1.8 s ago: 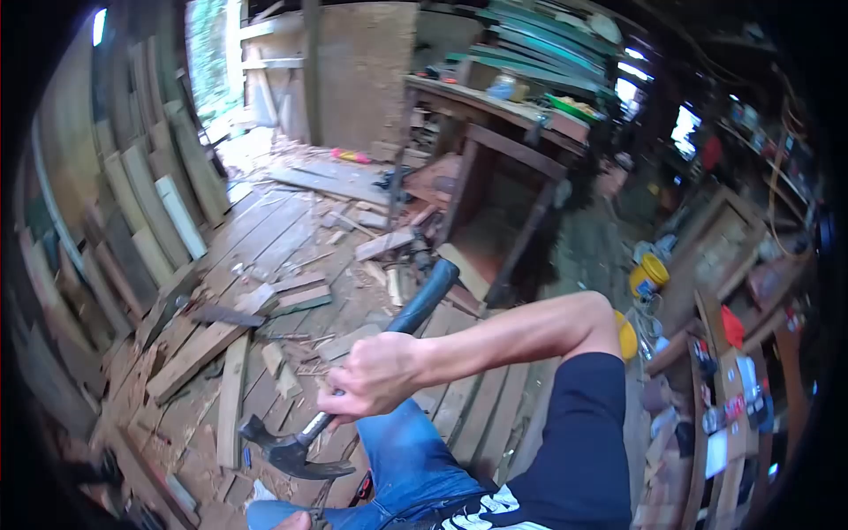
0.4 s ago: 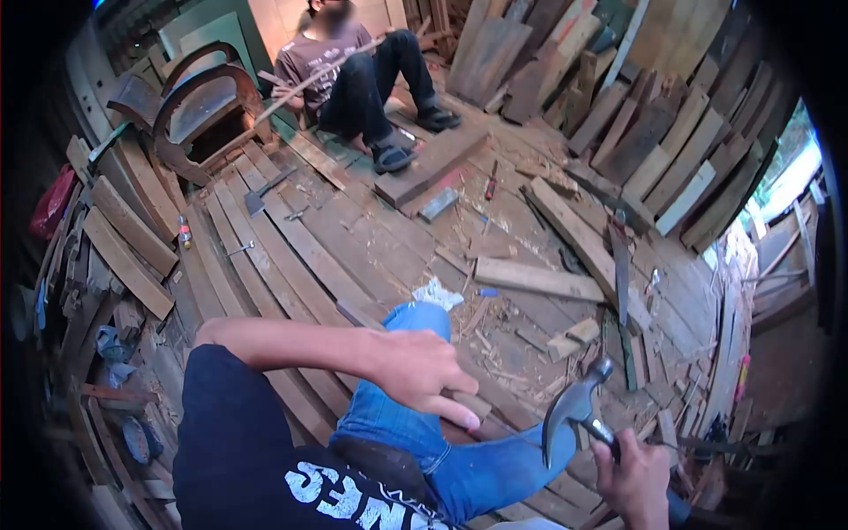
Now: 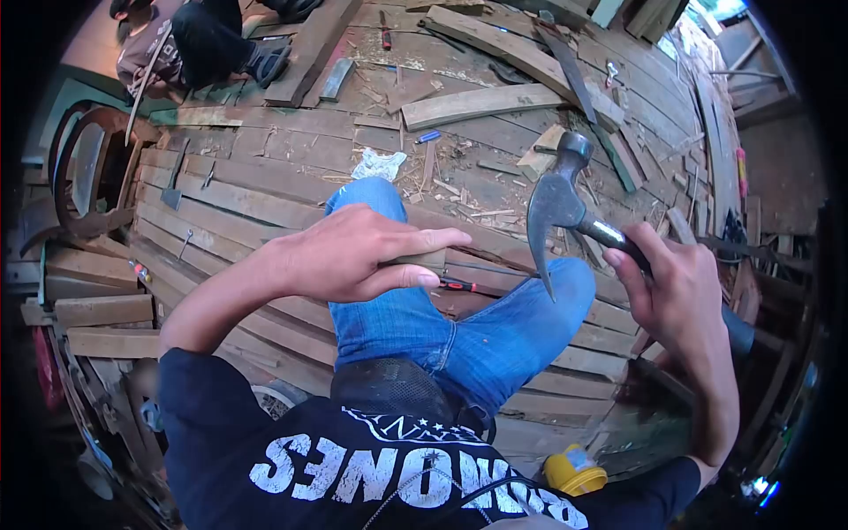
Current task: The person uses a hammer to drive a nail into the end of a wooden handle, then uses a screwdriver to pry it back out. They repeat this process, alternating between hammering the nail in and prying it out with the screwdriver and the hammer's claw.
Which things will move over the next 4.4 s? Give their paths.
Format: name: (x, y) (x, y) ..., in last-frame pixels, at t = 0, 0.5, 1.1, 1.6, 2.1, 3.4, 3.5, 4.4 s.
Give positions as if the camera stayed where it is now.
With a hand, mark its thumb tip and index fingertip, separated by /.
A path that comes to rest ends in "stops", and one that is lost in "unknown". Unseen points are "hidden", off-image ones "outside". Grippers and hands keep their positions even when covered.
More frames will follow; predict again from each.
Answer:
claw hammer with dark grip: (607, 236) (595, 232) (608, 274) (620, 272) (646, 269) (514, 245) (511, 252) (463, 330)
tool with wooden handle: (417, 262) (408, 249) (438, 306) (391, 296) (467, 260) (439, 280) (436, 282) (408, 271)
thin dark metal rod: hidden hidden hidden hidden (549, 286) (484, 285) (482, 286) (455, 261)
left hand: (431, 288)/(463, 237) (454, 269)/(443, 251) (456, 328)/(420, 341) (421, 310)/(407, 311) (498, 271)/(516, 249) (473, 289)/(472, 289) (469, 291)/(469, 287) (450, 280)/(456, 260)
right hand: (611, 256)/(632, 245) (599, 251)/(627, 251) (592, 287)/(640, 282) (606, 282)/(655, 287) (635, 276)/(661, 284) (511, 251)/(521, 259) (511, 261)/(522, 268) (512, 237)/(521, 208)

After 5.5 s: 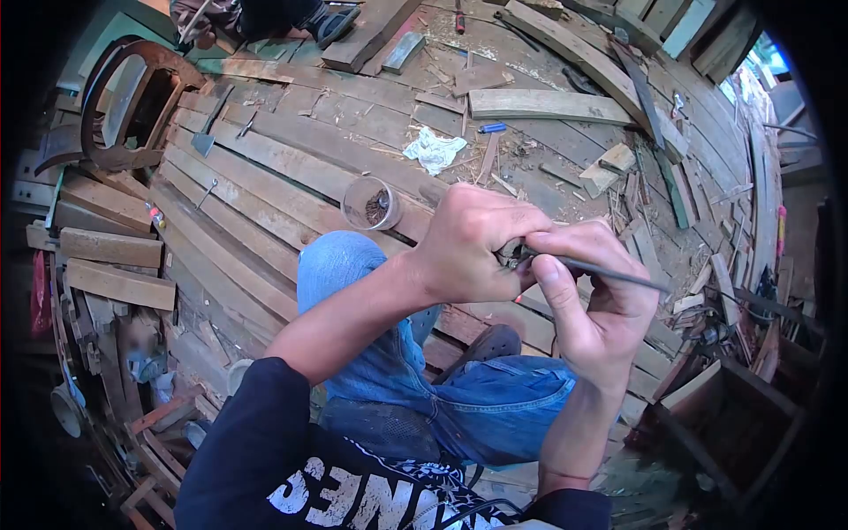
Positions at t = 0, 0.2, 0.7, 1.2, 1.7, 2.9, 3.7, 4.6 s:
tool with wooden handle: (514, 253) (518, 252) (517, 243) (518, 250) (518, 238) (533, 243) stops
thin dark metal rod: (596, 270) (601, 262) (595, 258) (582, 257) (589, 242) (608, 249) (604, 231) (603, 239)
left hand: (543, 266)/(552, 239) (544, 265)/(547, 242) (535, 253)/(538, 234) (529, 257)/(520, 248) (528, 263)/(532, 235) (548, 251)/(549, 250) (546, 290)/(567, 209) (538, 260)/(573, 192)
right hand: (532, 265)/(536, 239) (541, 258)/(550, 247) (533, 249)/(545, 236) (538, 248)/(540, 233) (534, 237)/(543, 221) (544, 254)/(561, 241) (581, 233)/(596, 217) (577, 241)/(595, 225)

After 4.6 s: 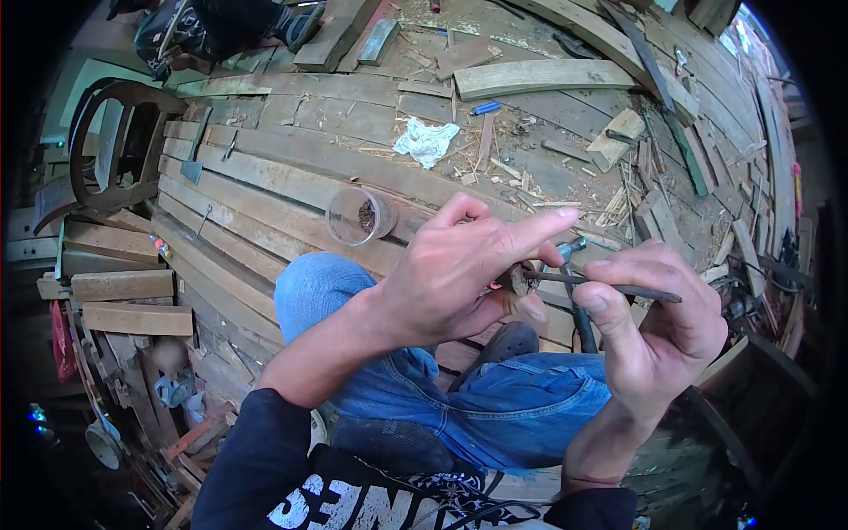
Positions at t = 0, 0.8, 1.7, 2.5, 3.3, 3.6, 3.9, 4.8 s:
tool with wooden handle: (518, 278) (515, 262) (528, 268) (523, 264) (525, 255) (525, 255) (525, 254) (530, 258)
thin dark metal rod: (610, 285) (547, 283) (546, 270) (541, 265) (539, 263) (538, 263) stops
left hand: (531, 293)/(568, 213) (529, 278)/(556, 191) (525, 284)/(554, 224) (509, 276)/(527, 251) (518, 266)/(514, 246) (516, 265)/(512, 249) (507, 262)/(510, 249) (523, 264)/(506, 253)
right hand: (574, 288)/(599, 264) (547, 305)/(545, 302) (566, 283)/(575, 292) (541, 267)/(547, 266) (538, 262)/(546, 263) (534, 262)/(541, 262) (530, 261)/(539, 264) (526, 262)/(535, 270)

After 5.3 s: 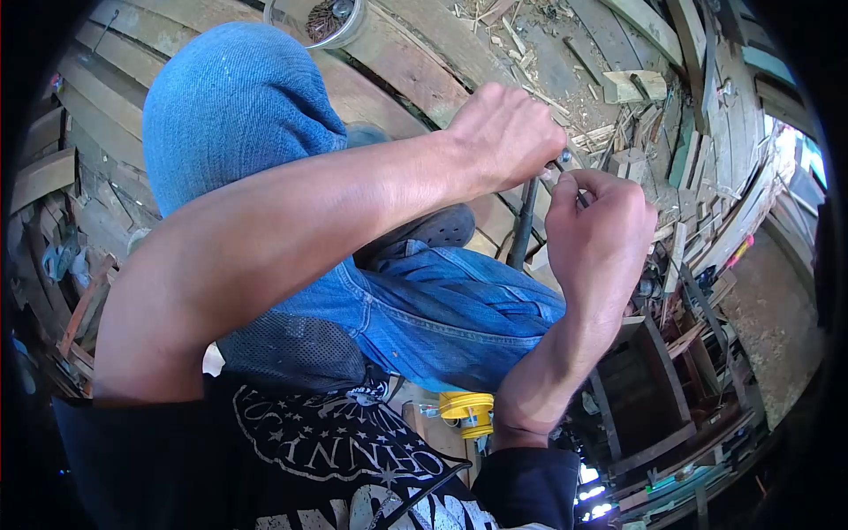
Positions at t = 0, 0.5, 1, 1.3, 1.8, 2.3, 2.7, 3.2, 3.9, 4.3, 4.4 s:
tool with wooden handle: (553, 162) (554, 163) (562, 166) (562, 162) (560, 158) (558, 155) (564, 163) (561, 158) (591, 186) (564, 153) (563, 149)
thin dark metal rod: (576, 192) (579, 192) (583, 197) (591, 200) (589, 191) (589, 190) (591, 195) (596, 203) (574, 153) (576, 128) (576, 126)
left hand: (535, 164)/(519, 144) (536, 170)/(525, 148) (548, 175)/(569, 160) (553, 169)/(567, 157) (542, 166)/(572, 151) (541, 165)/(574, 139) (559, 180)/(585, 161) (569, 175)/(579, 167) (583, 177)/(592, 171) (572, 149)/(574, 132) (570, 145)/(571, 125)
right hand: (573, 179)/(572, 189) (578, 181)/(576, 186) (582, 184)/(581, 189) (587, 184)/(589, 196) (591, 185)/(593, 209) (590, 187)/(595, 210) (589, 187)/(592, 207) (683, 253)/(696, 241) (535, 173)/(575, 141) (532, 139)/(543, 128) (532, 137)/(543, 128)

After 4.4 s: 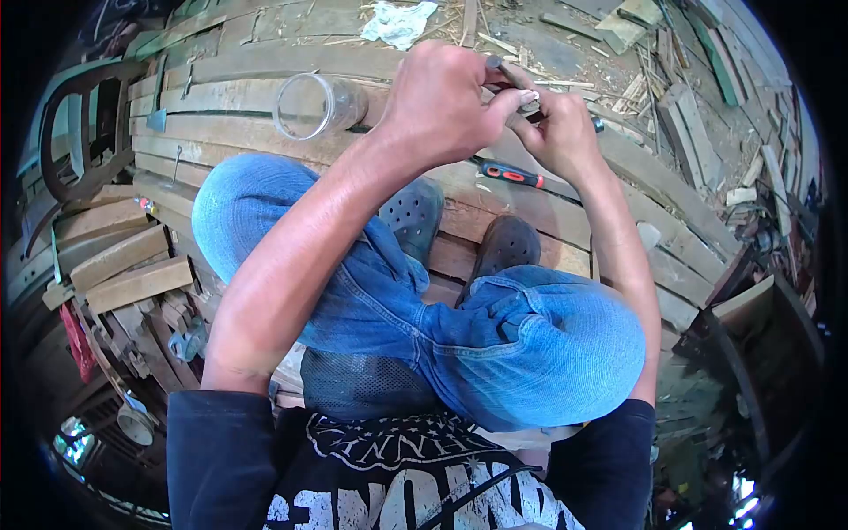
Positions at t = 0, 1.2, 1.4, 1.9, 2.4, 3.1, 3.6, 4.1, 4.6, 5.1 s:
claw hammer with dark grip: (598, 126) (598, 126) (598, 126) (598, 126) (598, 126) (598, 126) (694, 283) (708, 305) (744, 321) hidden
tool with wooden handle: (529, 105) (524, 96) (522, 90) (527, 87) (520, 63) (515, 109) (510, 98) (500, 71) (503, 77) (506, 102)
thin dark metal rod: (505, 73) (521, 61) (513, 43) (526, 37) (513, 40) (522, 70) (519, 72) (498, 58) (501, 67) hidden
left hand: (512, 93)/(504, 76) (508, 80)/(506, 67) (508, 70)/(501, 69) (512, 66)/(495, 60) (511, 65)/(488, 61) (510, 84)/(498, 88) (521, 89)/(508, 84) (499, 77)/(513, 72) (494, 81)/(508, 75) (473, 102)/(475, 93)
right hand: (501, 113)/(513, 100) (488, 104)/(509, 94) (490, 103)/(510, 94) (495, 103)/(509, 92) (512, 88)/(509, 67) (595, 171)/(617, 161) (701, 237)/(692, 246) (694, 269)/(679, 276) (713, 266)/(707, 273) (767, 133)/(758, 139)

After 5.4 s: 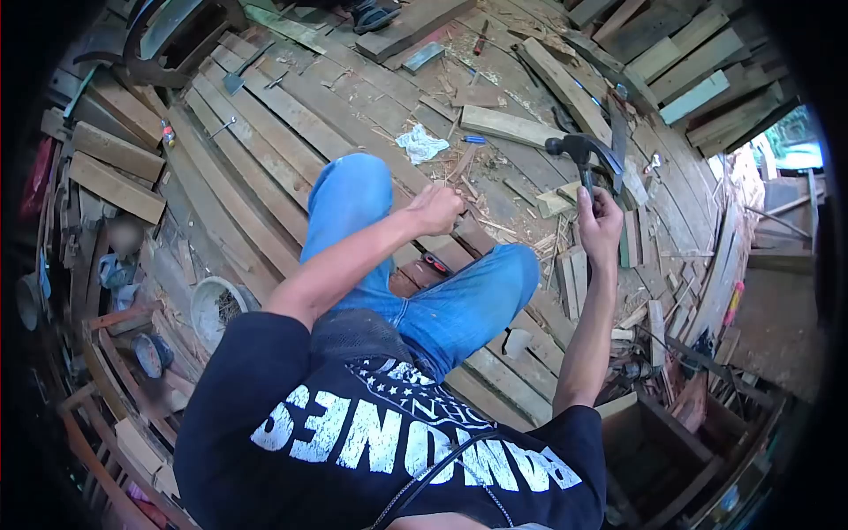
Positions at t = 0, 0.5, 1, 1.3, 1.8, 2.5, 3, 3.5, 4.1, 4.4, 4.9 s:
claw hammer with dark grip: (587, 183) (553, 246) (504, 254) (503, 259) (479, 277) (485, 281) (477, 279) (477, 279) (477, 279) (477, 279) hidden
tool with wooden handle: (458, 216) hidden hidden hidden (438, 217) (429, 214) (443, 216) (448, 214) (468, 209) (475, 208) hidden
left hand: (444, 218)/(446, 216) (459, 224)/(461, 223) (443, 222)/(444, 220) (435, 220)/(438, 219) (434, 218)/(442, 214) (426, 213)/(436, 213) (429, 213)/(436, 210) (435, 208)/(447, 204) (458, 207)/(468, 208) (465, 206)/(476, 209) (458, 208)/(474, 208)
right hand: (579, 191)/(578, 197) (548, 257)/(547, 263) (510, 227)/(515, 239) (509, 239)/(517, 246) (490, 268)/(492, 274) (477, 278)/(485, 288) (436, 231)/(454, 212) (442, 218)/(444, 208) (494, 215)/(507, 205) (534, 276)/(540, 281) (479, 464)/(477, 471)

